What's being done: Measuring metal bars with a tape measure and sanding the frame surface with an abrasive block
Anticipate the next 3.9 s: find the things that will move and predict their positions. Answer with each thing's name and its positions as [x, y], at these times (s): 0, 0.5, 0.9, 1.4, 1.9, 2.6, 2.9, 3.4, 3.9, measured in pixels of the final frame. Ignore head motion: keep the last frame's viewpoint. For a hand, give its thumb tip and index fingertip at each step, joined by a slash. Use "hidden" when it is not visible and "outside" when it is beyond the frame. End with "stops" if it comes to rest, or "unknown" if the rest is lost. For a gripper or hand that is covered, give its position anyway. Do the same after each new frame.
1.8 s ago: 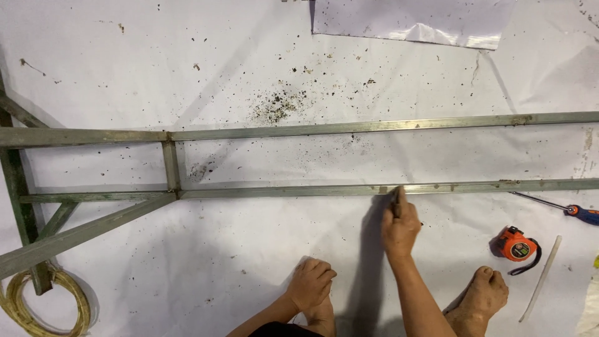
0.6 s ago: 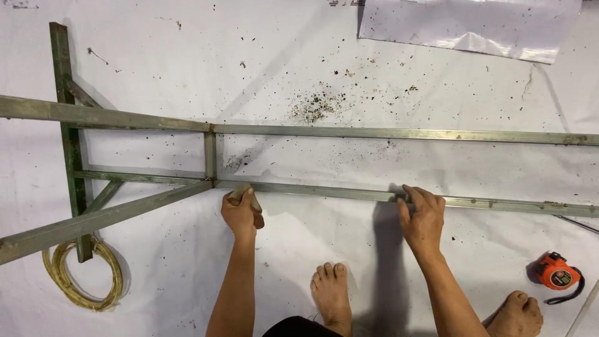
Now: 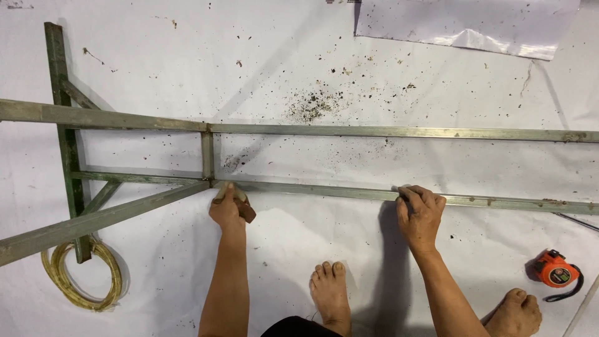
folded abrasive sanding pad: [240, 202] [230, 199] [230, 199] [251, 201] [244, 199] [349, 204] [369, 207] [421, 211] [459, 217]
left hand: [231, 180]/[229, 184] [221, 178]/[218, 187] [222, 178]/[219, 187] [247, 180]/[242, 188] [252, 179]/[240, 185] [350, 214]/[346, 205] [361, 233]/[366, 219] [362, 247]/[365, 238] [357, 288]/[362, 287]
right hand: [398, 197]/[399, 191] [398, 197]/[400, 192] [398, 196]/[399, 193] [400, 197]/[399, 194] [397, 196]/[397, 192] [344, 245]/[354, 199] [363, 244]/[371, 197] [406, 228]/[435, 193] [428, 229]/[465, 198]

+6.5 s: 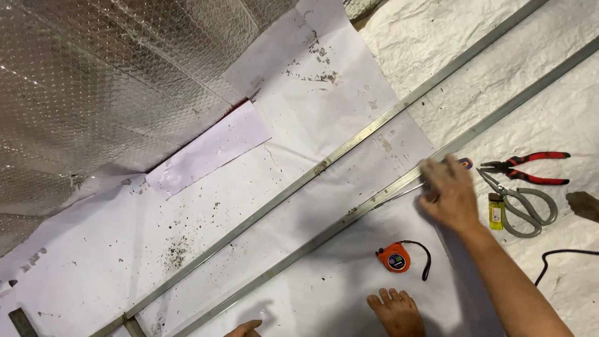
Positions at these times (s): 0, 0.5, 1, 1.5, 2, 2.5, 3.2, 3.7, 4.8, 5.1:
folded abrasive sanding pad: [428, 178] [463, 188] [454, 159] [472, 146] [396, 125] [370, 134] [361, 135] [347, 148] [352, 150] [343, 160]
left hand: [407, 312]/[398, 296] [241, 328]/[252, 316] [237, 326]/[243, 312] [239, 331]/[240, 313] [235, 325]/[238, 309] [227, 331]/[230, 317] outside/[227, 321] outside/[227, 331] outside outside
right hand: [422, 196]/[426, 162] [462, 205]/[457, 172] [451, 183]/[452, 139] [461, 170]/[468, 130] [398, 144]/[396, 111] [381, 140]/[370, 112] [369, 149]/[354, 120] [358, 153]/[348, 129] [352, 172]/[343, 143] [343, 183]/[337, 153]

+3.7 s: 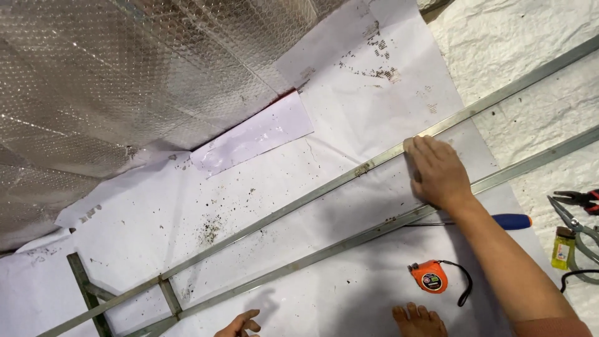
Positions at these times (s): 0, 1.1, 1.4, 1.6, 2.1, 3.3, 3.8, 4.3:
folded abrasive sanding pad: [411, 156] [414, 158] [401, 166] [370, 185] [375, 180] [333, 260] [305, 284] [305, 229]
left hand: [255, 332]/[257, 313] outside/[256, 328] outside/[256, 327] outside/[255, 329] outside/[264, 330] [317, 249]/[328, 244] [306, 264]/[324, 257] [295, 226]/[295, 212]
right hand: [422, 163]/[417, 136] [410, 182]/[406, 149] [397, 192]/[396, 159] [377, 202]/[370, 171] [376, 205]/[371, 173] [356, 297]/[347, 272] [388, 334]/[378, 316] [390, 327]/[380, 315]

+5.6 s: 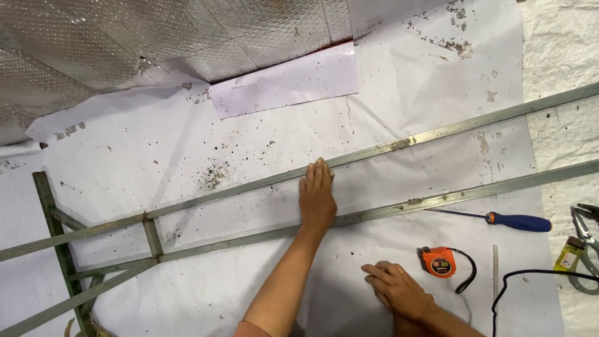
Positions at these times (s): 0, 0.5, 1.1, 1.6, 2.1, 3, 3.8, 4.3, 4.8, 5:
folded abrasive sanding pad: [318, 174] [271, 185] [249, 193] [206, 206] [190, 212] [167, 210] [188, 203] [188, 260] [181, 259] [214, 251]
left hand: [322, 195]/[323, 164] [277, 206]/[274, 176] [245, 215]/[248, 184] [211, 225]/[206, 199] [189, 228]/[187, 207] [170, 222]/[171, 197] [190, 217]/[193, 196] [196, 270]/[195, 247] [191, 266]/[189, 245] [222, 255]/[226, 237]
right hand: [374, 289]/[367, 278] [375, 288]/[366, 277] [383, 301]/[377, 288] [383, 298]/[379, 288] [383, 296]/[379, 287] [391, 305]/[385, 291] [391, 304]/[386, 291] [389, 300]/[384, 289] [385, 299]/[380, 286] [384, 297]/[379, 285]

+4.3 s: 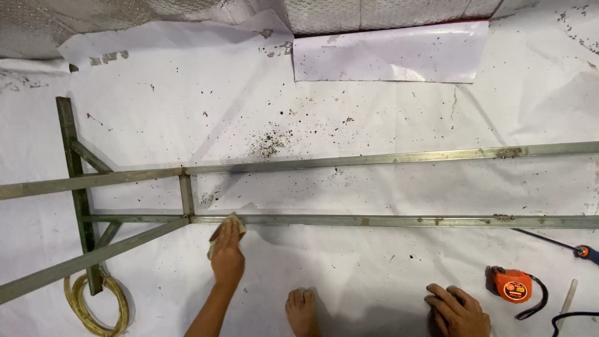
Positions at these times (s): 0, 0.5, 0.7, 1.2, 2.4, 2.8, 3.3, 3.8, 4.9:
folded abrasive sanding pad: [226, 234] [219, 232] [261, 232] [440, 268] [583, 233] outside outside outside outside
left hand: [233, 245]/[235, 222] [228, 241]/[228, 218] [268, 237]/[275, 219] [429, 276]/[437, 254] [379, 256]/[389, 222] [378, 255]/[386, 220] [377, 250]/[386, 215] [374, 243]/[383, 208] [373, 244]/[385, 207]
right hand: [434, 311]/[430, 299] [431, 310]/[426, 296] [431, 308]/[427, 295] [444, 272]/[433, 263] outside outside outside outside outside

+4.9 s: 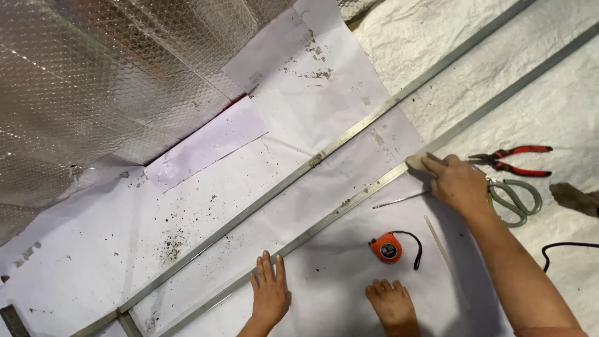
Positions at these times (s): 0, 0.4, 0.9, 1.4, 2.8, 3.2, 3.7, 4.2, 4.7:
folded abrasive sanding pad: [423, 165] outside [457, 134] [518, 96] [480, 122] [470, 120] [403, 86] [433, 63] [403, 97]
left hand: [285, 291]/[277, 257] [281, 293]/[275, 255] [296, 284]/[276, 247] [334, 214]/[301, 208] [343, 214]/[309, 205] stops
right hand: [436, 181]/[429, 156] outside [473, 152]/[461, 128] [531, 113]/[517, 94] [499, 134]/[496, 125] [475, 125]/[471, 108] [423, 96]/[409, 79] [440, 88]/[428, 62] [418, 104]/[408, 84]

